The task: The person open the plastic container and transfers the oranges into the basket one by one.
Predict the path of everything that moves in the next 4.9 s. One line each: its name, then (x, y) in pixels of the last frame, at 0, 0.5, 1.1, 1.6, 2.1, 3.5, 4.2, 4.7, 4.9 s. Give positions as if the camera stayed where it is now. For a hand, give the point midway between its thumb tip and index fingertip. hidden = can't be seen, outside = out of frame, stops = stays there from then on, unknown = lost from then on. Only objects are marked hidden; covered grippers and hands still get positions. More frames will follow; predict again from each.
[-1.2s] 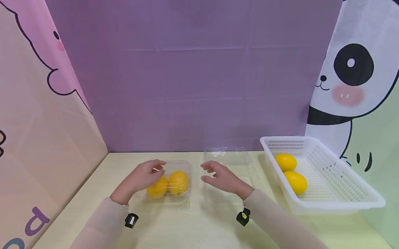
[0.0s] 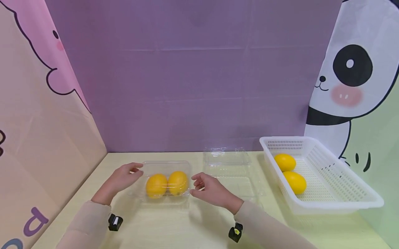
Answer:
left hand: (140, 168) (139, 170) (139, 171) (139, 172) (139, 172) (139, 171) (134, 177) (131, 186) (131, 187)
right hand: (186, 184) (184, 188) (184, 187) (182, 187) (182, 187) (178, 189) stops

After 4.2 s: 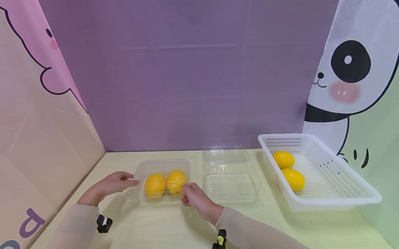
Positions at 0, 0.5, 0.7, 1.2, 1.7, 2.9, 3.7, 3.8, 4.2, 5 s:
left hand: (132, 177) (129, 186) (129, 187) (130, 189) (130, 189) (129, 188) (138, 178) (140, 178) (141, 180) (142, 170)

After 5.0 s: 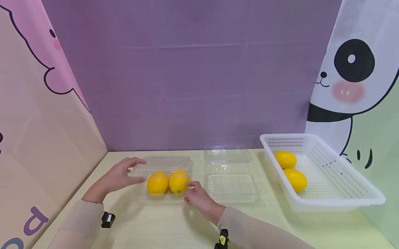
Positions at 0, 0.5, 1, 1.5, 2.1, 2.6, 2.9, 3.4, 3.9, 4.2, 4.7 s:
clear plastic clamshell container: (165, 177) (164, 177) (164, 175) (165, 173) (166, 170) (166, 169) (166, 168) (167, 168) (168, 174) stops
left hand: (143, 169) (142, 161) (140, 151) (135, 142) (137, 137) (139, 138) (140, 140) (145, 147) (145, 154) (144, 157) (140, 165)

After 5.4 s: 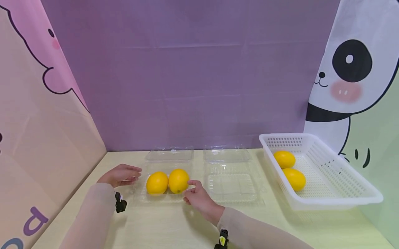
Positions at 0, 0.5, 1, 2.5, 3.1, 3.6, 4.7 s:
right hand: (180, 186) (178, 189) (178, 193) (173, 175) (170, 174) (169, 177) (169, 179)

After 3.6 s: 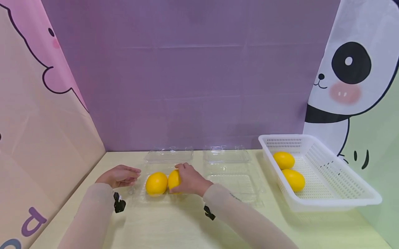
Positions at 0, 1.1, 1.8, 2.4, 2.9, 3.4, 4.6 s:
orange: (177, 181) (177, 181) (176, 176) (175, 174) (177, 173) (185, 171) (206, 164)
right hand: (168, 178) (169, 179) (168, 175) (168, 172) (170, 172) (177, 170) (197, 163)

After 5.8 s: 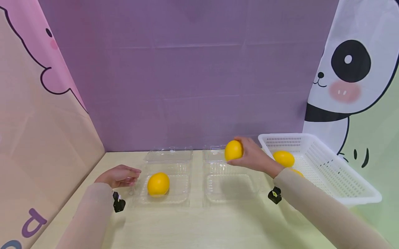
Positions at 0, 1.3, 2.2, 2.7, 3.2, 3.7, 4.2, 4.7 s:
orange: (234, 151) (270, 143) (278, 144) (319, 189) stops
right hand: (225, 150) (259, 140) (269, 141) (272, 140) (270, 138) (261, 137) (250, 137) (235, 138)

